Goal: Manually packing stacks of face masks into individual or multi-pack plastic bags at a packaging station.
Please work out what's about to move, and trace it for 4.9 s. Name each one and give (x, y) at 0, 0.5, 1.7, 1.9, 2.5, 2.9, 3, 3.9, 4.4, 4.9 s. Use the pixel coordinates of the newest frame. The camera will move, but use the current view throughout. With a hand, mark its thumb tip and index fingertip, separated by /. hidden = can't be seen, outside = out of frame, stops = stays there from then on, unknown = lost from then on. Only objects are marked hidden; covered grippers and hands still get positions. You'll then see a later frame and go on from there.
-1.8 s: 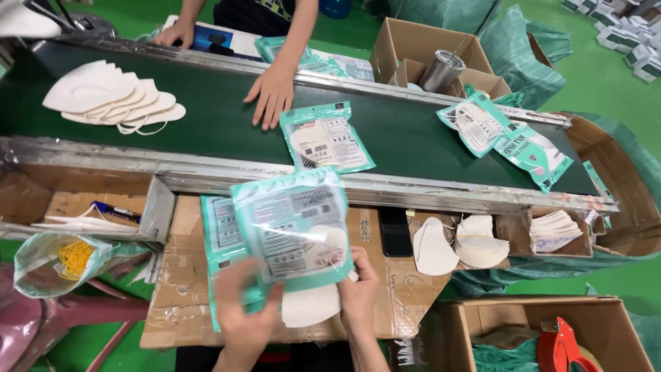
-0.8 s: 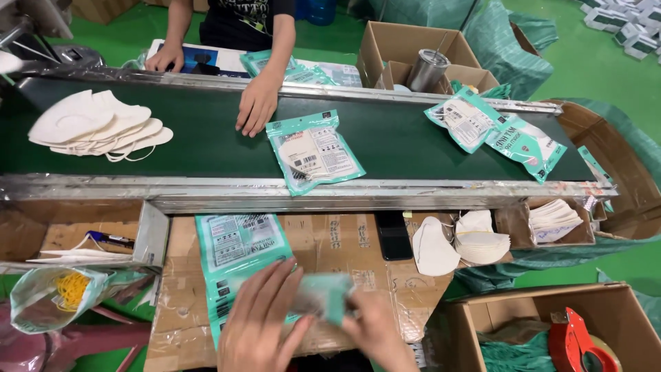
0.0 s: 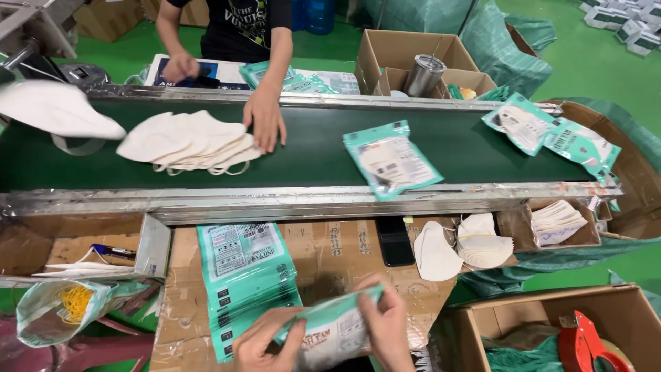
teal plastic mask bag: (333, 329) (323, 340) (372, 149) stops
left hand: (295, 320)/(294, 310) (306, 326)/(306, 319) (360, 317)/(349, 283) (357, 312)/(352, 285) (351, 318)/(354, 297) stops
right hand: (364, 290)/(364, 292) (334, 314)/(339, 314) (344, 233)/(337, 223) (347, 253)/(335, 245) (349, 259)/(336, 248) (350, 261)/(337, 251) stops

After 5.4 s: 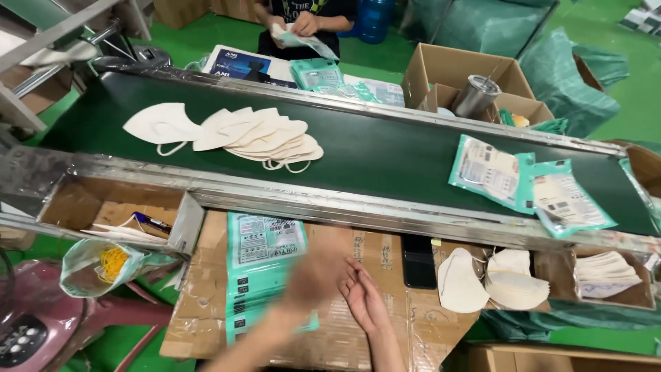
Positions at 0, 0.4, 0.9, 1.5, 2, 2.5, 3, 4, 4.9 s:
stack of white masks: (258, 135) (284, 129) (422, 318) (403, 309) (394, 310) (394, 316) (406, 322) (309, 298) (425, 301)
teal plastic mask bag: (264, 246) (264, 246) (264, 246) (264, 246) (264, 246) (264, 246) (264, 246) (267, 262) (432, 252)
left hand: (338, 271)/(340, 265) (308, 148)/(318, 129) (392, 320)/(412, 298) (376, 325)/(377, 283) (391, 336)/(366, 268) (387, 341)/(379, 281) (383, 340)/(364, 285) (289, 288)/(288, 279) (284, 296)/(281, 288)
right hand: (359, 271)/(348, 259) (373, 266)/(363, 254) (407, 315)/(412, 284) (391, 331)/(415, 294) (381, 325)/(420, 279) (378, 329)/(418, 284) (421, 338)/(421, 326) (322, 286)/(328, 267) (449, 286)/(443, 274)

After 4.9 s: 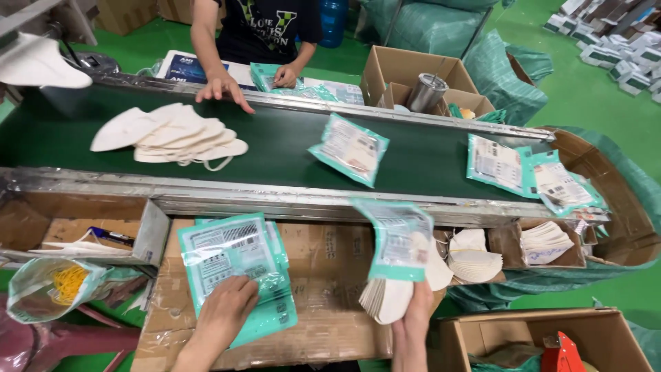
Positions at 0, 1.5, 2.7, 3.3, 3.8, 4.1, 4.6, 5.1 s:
teal plastic mask bag: (398, 240) (318, 301) (329, 323) (390, 165) stops
teal plastic mask bag: (231, 267) (232, 252) (232, 252) (228, 264) (233, 273) (236, 269) (238, 268) (248, 258)
pile of empty teal bags: (263, 305) (263, 305) (263, 305) (238, 301) (239, 310) (240, 301) (244, 295) (241, 290)
left hand: (256, 299)/(252, 291) (329, 317)/(334, 282) (313, 315)/(314, 309) (181, 267)/(162, 258) (199, 280)/(173, 266) (213, 287)/(185, 256) (259, 279)/(238, 238) (266, 292)/(246, 252)
right hand: (415, 270)/(408, 260) (341, 319)/(350, 302) (339, 308)/(342, 307) (288, 251)/(295, 224) (310, 264)/(309, 252) (327, 272)/(311, 259) (322, 271)/(307, 260) (324, 274)/(310, 265)

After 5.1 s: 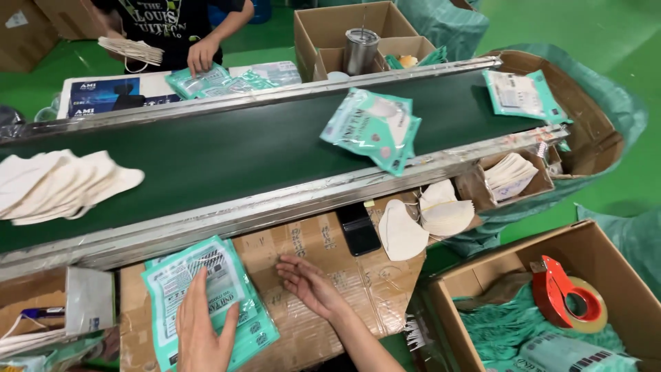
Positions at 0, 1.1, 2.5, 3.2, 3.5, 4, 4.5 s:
teal plastic mask bag: (201, 300) (201, 300) (201, 300) (195, 285) (186, 302) (209, 294) (219, 277)
stack of white masks: (62, 186) (297, 245) (341, 285) (275, 312) (242, 341) (275, 328) (276, 307)
left hand: (234, 305)/(200, 270) (310, 262)/(321, 248) (335, 308)/(303, 270) (222, 321)/(228, 312) (239, 322)/(229, 301) (270, 346)/(261, 316) (266, 307)/(253, 297)
right hand: (300, 265)/(284, 257) (332, 265)/(353, 223) (362, 301)/(359, 282) (302, 288)/(300, 272) (259, 309)/(258, 286) (287, 303)/(296, 296) (295, 284)/(310, 260)

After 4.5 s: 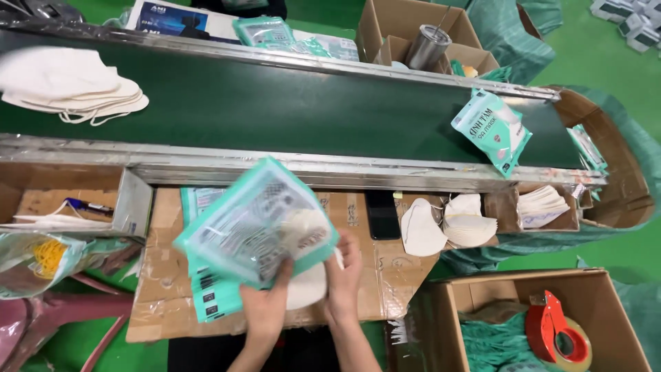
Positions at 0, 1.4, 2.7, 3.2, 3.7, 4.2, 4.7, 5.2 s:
teal plastic mask bag: (258, 224) (311, 294) (400, 144) stops
stack of white masks: (305, 263) (309, 307) hidden hidden hidden hidden hidden hidden
stack of white masks: (74, 88) (74, 88) (311, 206) (343, 270) (347, 273) (339, 256) (344, 270) (340, 279)
left hand: (289, 263)/(278, 253) (276, 287)/(275, 276) (306, 217)/(322, 202) (338, 298)/(323, 232) (350, 297)/(320, 236) (338, 278)/(333, 259) (339, 280)/(342, 265) (327, 280)/(328, 272)
right hand: (321, 249)/(338, 231) (357, 265)/(356, 265) (342, 238)/(369, 199) (340, 284)/(367, 237) (346, 288)/(377, 242) (374, 274)/(381, 263) (359, 279)/(357, 285) (391, 283)/(380, 270)

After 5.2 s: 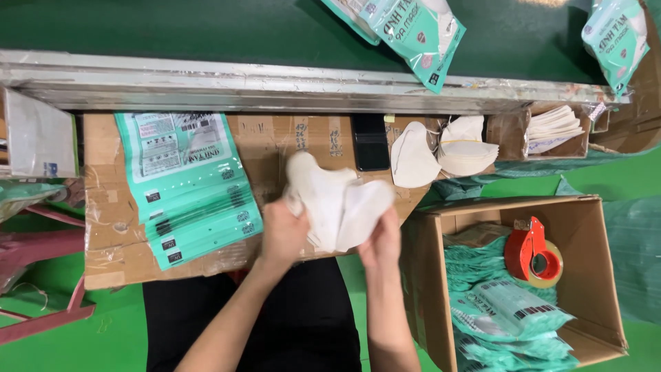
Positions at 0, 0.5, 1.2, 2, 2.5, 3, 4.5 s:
stack of white masks: (328, 205) (337, 197) (342, 196) (340, 200) (360, 201) (364, 205) (342, 236)
left hand: (315, 205)/(315, 195) (290, 190)/(298, 190) (294, 193)/(297, 183) (299, 196)/(305, 190) (346, 219)/(344, 200) (333, 215)/(343, 208) (318, 288)/(318, 236)
right hand: (384, 202)/(372, 189) (414, 200)/(399, 183) (424, 202)/(408, 183) (420, 206)/(404, 187) (412, 205)/(401, 187) (432, 208)/(418, 187) (325, 255)/(353, 212)

